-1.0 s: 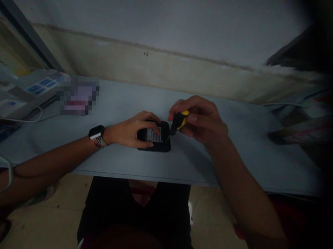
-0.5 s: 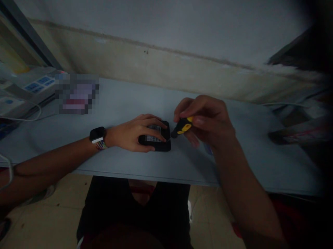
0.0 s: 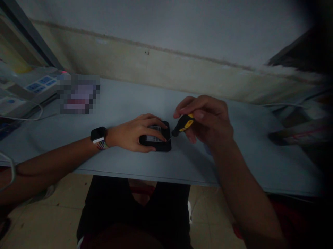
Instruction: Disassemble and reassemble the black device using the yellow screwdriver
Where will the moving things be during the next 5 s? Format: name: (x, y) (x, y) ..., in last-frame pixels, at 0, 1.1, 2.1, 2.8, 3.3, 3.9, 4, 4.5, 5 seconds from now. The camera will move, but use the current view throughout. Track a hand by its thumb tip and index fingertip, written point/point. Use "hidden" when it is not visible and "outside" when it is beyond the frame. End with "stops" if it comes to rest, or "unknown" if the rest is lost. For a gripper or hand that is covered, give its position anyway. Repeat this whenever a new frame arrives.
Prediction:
right hand: (193, 112)/(186, 113) (193, 116)/(190, 115) (196, 117)/(186, 116) (188, 124)/(188, 120) (187, 124)/(190, 117) (186, 127)/(192, 117) (187, 130)/(191, 116) (191, 121)/(187, 119) (188, 123)/(189, 115)

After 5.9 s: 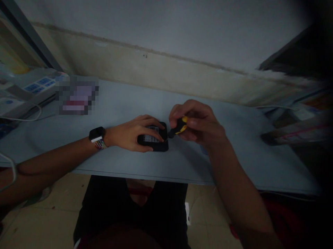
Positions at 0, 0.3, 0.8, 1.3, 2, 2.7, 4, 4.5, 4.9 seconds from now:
yellow and black screwdriver: (176, 128) (178, 132) (189, 120) (183, 120) (180, 114) (175, 112) stops
left hand: (152, 151)/(163, 142) (152, 151)/(163, 143) (152, 150)/(163, 142) (153, 143)/(163, 134) (137, 102)/(141, 99) (137, 101)/(140, 93) (137, 103)/(139, 95) stops
right hand: (185, 124)/(178, 117) (184, 132)/(184, 123) (203, 108)/(198, 105) (175, 102)/(180, 108) (174, 109)/(178, 109) stops

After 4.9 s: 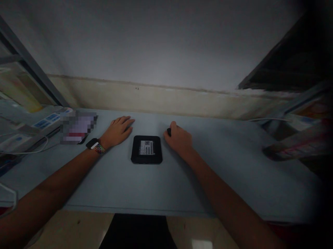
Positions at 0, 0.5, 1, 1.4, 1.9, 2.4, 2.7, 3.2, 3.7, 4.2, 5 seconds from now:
yellow and black screwdriver: (170, 132) (170, 131) (170, 131) (170, 132) (170, 127) (154, 120) (156, 121) (154, 123) (141, 126) stops
left hand: (132, 127)/(134, 120) (132, 127)/(134, 120) (132, 127)/(134, 120) (133, 128)/(135, 122) (142, 141)/(145, 137) stops
right hand: (168, 130)/(171, 128) (168, 130)/(170, 128) (168, 130)/(171, 127) (167, 130)/(170, 128) (169, 114)/(171, 113) (156, 114)/(160, 107) (157, 114)/(161, 107) (155, 116)/(159, 109) (138, 115)/(139, 116) (139, 116)/(136, 115) (139, 112)/(150, 115)

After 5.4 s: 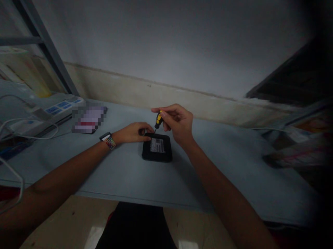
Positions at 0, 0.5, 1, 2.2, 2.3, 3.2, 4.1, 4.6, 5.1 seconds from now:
right hand: (159, 111)/(160, 112) (159, 111)/(155, 112) (159, 107)/(165, 109) (156, 109)/(162, 110) (156, 110)/(162, 112) (153, 114)/(157, 113) (157, 110)/(160, 111) (153, 114)/(163, 111) (156, 112)/(157, 108)

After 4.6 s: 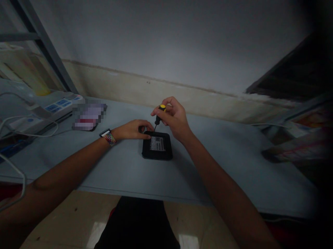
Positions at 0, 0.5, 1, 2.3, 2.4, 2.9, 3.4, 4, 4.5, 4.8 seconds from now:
yellow and black screwdriver: (159, 118) (159, 117) (159, 117) (160, 114) (161, 114) (164, 110) (165, 111) (167, 114) (157, 127) (157, 128)
tiny dark screw: hidden hidden hidden hidden hidden (151, 133) hidden hidden (125, 126) (125, 126)
left hand: (151, 138)/(152, 133) (151, 138)/(152, 133) (151, 138)/(153, 133) (151, 138)/(153, 133) (151, 138)/(153, 133) (153, 135)/(151, 131) (136, 126)/(136, 126) (130, 121)/(132, 121) (154, 136)/(157, 134) (155, 136)/(158, 134)
right hand: (153, 110)/(162, 107) (155, 108)/(156, 104) (161, 108)/(152, 106) (160, 109)/(156, 102) (162, 108)/(158, 102) (167, 103)/(164, 98) (168, 105)/(165, 98) (171, 107)/(166, 101) (159, 123)/(152, 117) (159, 124)/(152, 118)

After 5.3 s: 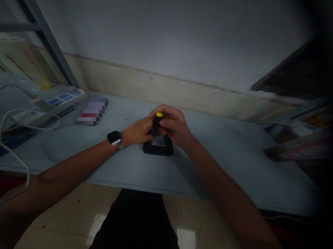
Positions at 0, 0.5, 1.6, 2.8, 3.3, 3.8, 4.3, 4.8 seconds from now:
left hand: (155, 133)/(158, 130) (156, 133)/(161, 124) (158, 133)/(163, 124) (156, 133)/(158, 133) unknown
right hand: (158, 120)/(151, 117) (156, 121)/(160, 117) (154, 124)/(155, 121) (158, 116)/(148, 119) (155, 119)/(152, 117) (149, 124)/(156, 116) (149, 125)/(157, 115) (155, 118)/(148, 116)

